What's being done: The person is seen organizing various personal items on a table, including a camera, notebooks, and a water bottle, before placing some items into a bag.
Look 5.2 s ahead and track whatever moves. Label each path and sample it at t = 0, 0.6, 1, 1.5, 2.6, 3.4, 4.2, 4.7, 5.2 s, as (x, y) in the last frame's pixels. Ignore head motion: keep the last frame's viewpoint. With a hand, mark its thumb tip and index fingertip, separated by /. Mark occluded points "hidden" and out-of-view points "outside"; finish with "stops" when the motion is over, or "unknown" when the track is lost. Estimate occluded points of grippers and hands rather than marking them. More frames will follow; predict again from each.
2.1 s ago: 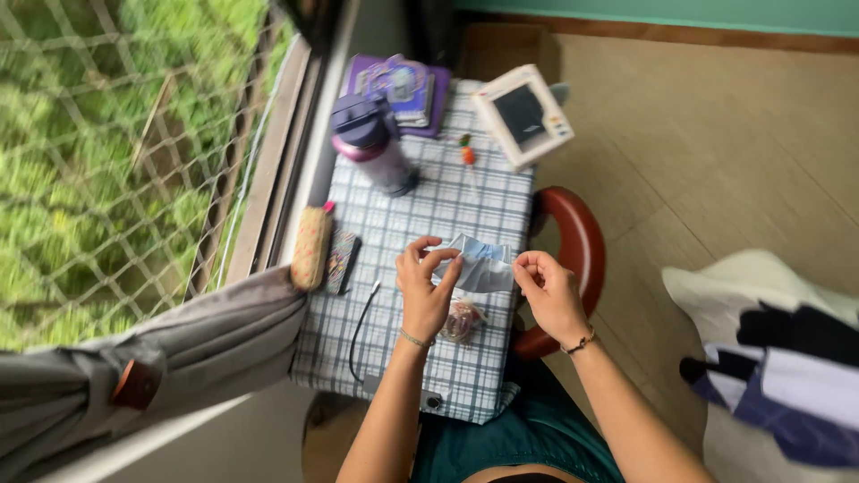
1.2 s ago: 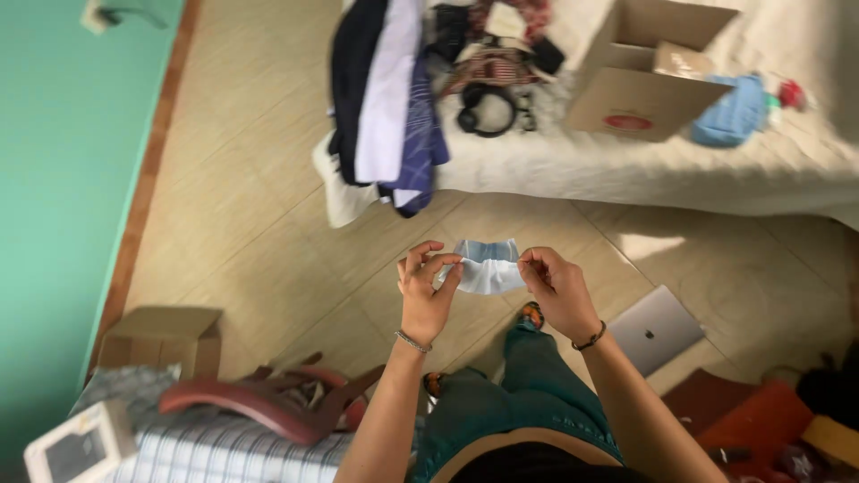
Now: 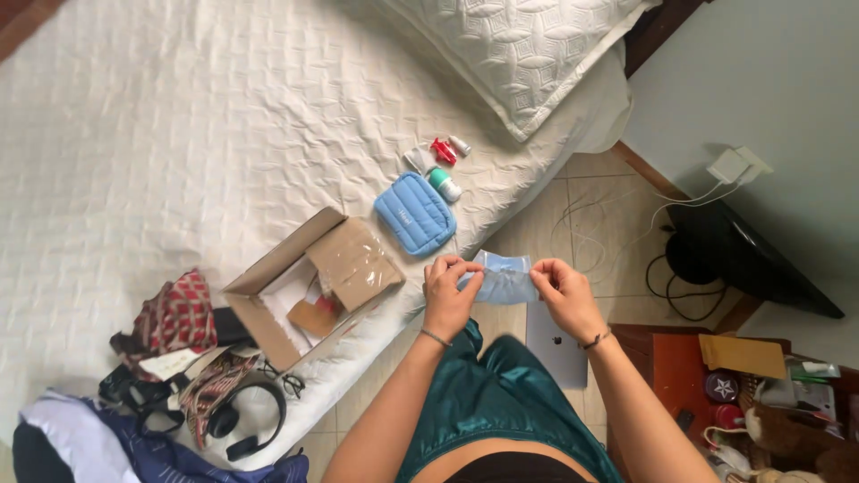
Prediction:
blue and white face mask: (503, 279) (492, 185) (487, 181) (478, 181) stops
left hand: (479, 275)/(478, 269) (475, 185)/(475, 189) (465, 178)/(465, 180) (441, 170)/(442, 172) outside outside outside outside outside
right hand: (532, 273)/(532, 274) (494, 153)/(498, 153) (483, 150)/(486, 151) (470, 121)/(478, 123) outside outside outside outside outside

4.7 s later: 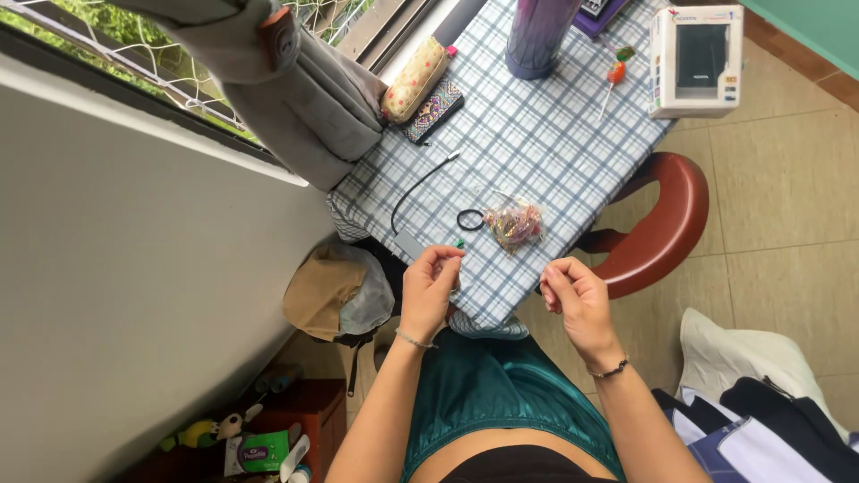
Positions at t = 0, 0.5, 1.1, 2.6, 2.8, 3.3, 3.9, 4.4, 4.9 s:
black hair tie: (470, 220) (470, 220) (477, 201) outside outside outside outside outside hidden
left hand: (459, 259)/(462, 254) (471, 221)/(466, 211) (465, 194)/(462, 189) outside outside outside outside outside outside
right hand: (552, 270)/(544, 279) (549, 226)/(542, 235) (556, 224)/(545, 230) outside outside outside outside outside outside

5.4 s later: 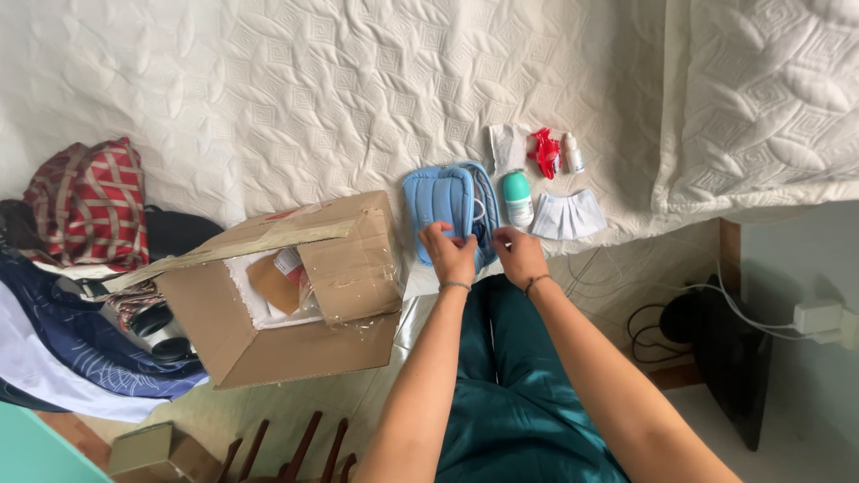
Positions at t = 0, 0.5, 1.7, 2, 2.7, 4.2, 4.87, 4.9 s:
light blue quilted pouch: (448, 209) (446, 283) hidden hidden hidden hidden hidden hidden
left hand: (474, 235)/(450, 224) (461, 329)/(443, 324) outside outside outside outside outside outside
right hand: (494, 240)/(496, 230) (524, 291)/(519, 280) outside outside outside outside outside outside

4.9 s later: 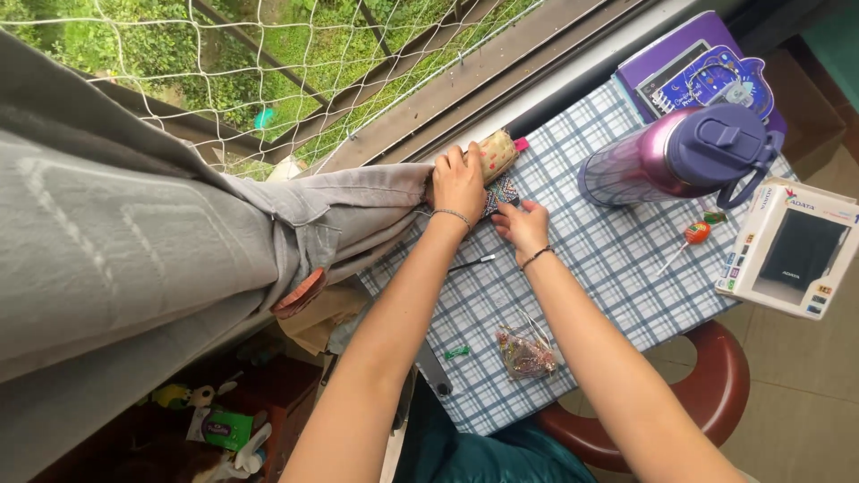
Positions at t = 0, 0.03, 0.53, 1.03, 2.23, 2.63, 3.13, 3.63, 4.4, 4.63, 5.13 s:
yellow dotted pencil case: (486, 158) (485, 158) (506, 224) (458, 241) stops
dark patterned zip pouch: (499, 197) (498, 197) (518, 247) (467, 261) stops
purple water bottle: (671, 158) (671, 158) (671, 158) (671, 158) (665, 197) (495, 300) (384, 276) (402, 272) (379, 295) (382, 294) (386, 303)
left hand: (473, 181)/(472, 144) (472, 181)/(473, 144) (505, 268)/(492, 205) (450, 283)/(451, 221) (504, 384)/(501, 363) (434, 406)/(395, 366) (363, 334)/(330, 293) (370, 323)/(340, 283) (359, 363)/(295, 317) stops
right hand: (501, 205)/(518, 200) (500, 204)/(520, 200) (519, 239)/(512, 225) (481, 250)/(475, 238) (611, 232)/(667, 188) (464, 371)/(458, 323) (360, 345)/(357, 297) (378, 333)/(373, 288) (323, 412)/(349, 349) (292, 430)/(283, 374) (299, 399)/(283, 307)

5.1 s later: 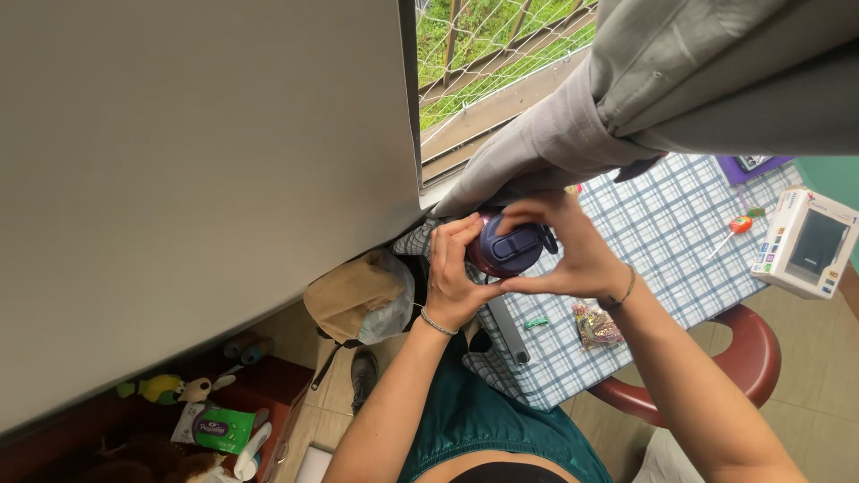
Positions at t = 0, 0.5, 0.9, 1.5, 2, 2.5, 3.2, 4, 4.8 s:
purple water bottle: (507, 243) (491, 248) stops
white hard drive box: (809, 243) (809, 243) (809, 243) (809, 243) (809, 243) (820, 245) (823, 233) outside (846, 63)
stack of small spiral notebooks: (756, 161) (756, 161) (756, 161) (756, 161) (756, 161) (756, 161) (756, 161) (735, 123) (747, 117)
left hand: (514, 279)/(480, 224) (517, 286)/(475, 222) (619, 378)/(619, 362) (794, 471)/(786, 442) outside (824, 295)/(793, 272) (819, 246)/(783, 235) (763, 120)/(694, 144) (784, 107)/(718, 132)
right hand: (505, 287)/(516, 194) (568, 293)/(578, 276) (657, 352)/(676, 330) (852, 466)/outside outside outside outside/(858, 229) outside outside/(856, 50)

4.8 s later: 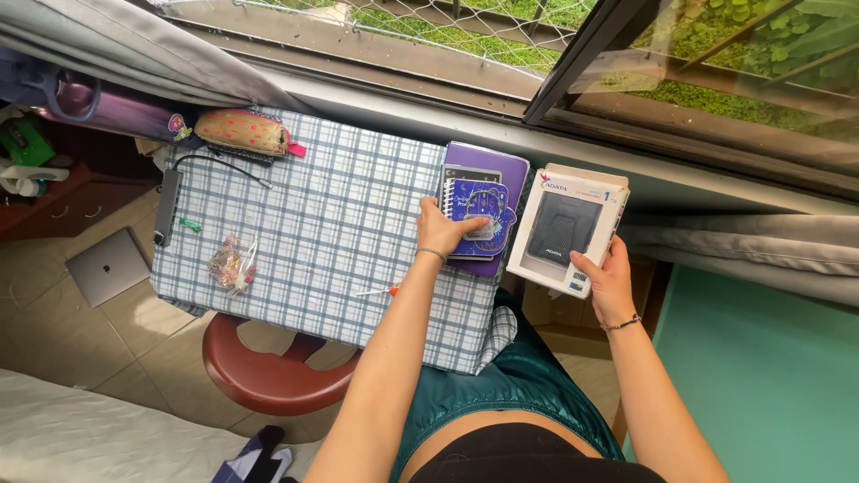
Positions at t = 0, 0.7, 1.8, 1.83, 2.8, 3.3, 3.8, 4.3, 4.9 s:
white hard drive box: (568, 231) (470, 211) (477, 201) stops
stack of small spiral notebooks: (475, 213) (371, 214) (475, 217) (475, 217) (470, 216) stops
small clear memory card case: (479, 227) (370, 231) (474, 232) (474, 232) (469, 226) stops
left hand: (486, 222)/(438, 204) (369, 224)/(369, 201) (481, 233)/(431, 180) (481, 233)/(431, 180) (478, 226)/(429, 175) (481, 218)/(433, 169) (458, 235)/(440, 195) (461, 235)/(448, 206) (461, 238)/(452, 223)
right hand: (574, 255)/(595, 230) (479, 234)/(492, 220) (517, 228)/(521, 221) (517, 228)/(522, 221) (477, 253)/(495, 202) (469, 258)/(483, 210) (471, 247)/(481, 210) (474, 242)/(481, 214) (476, 230)/(478, 211)

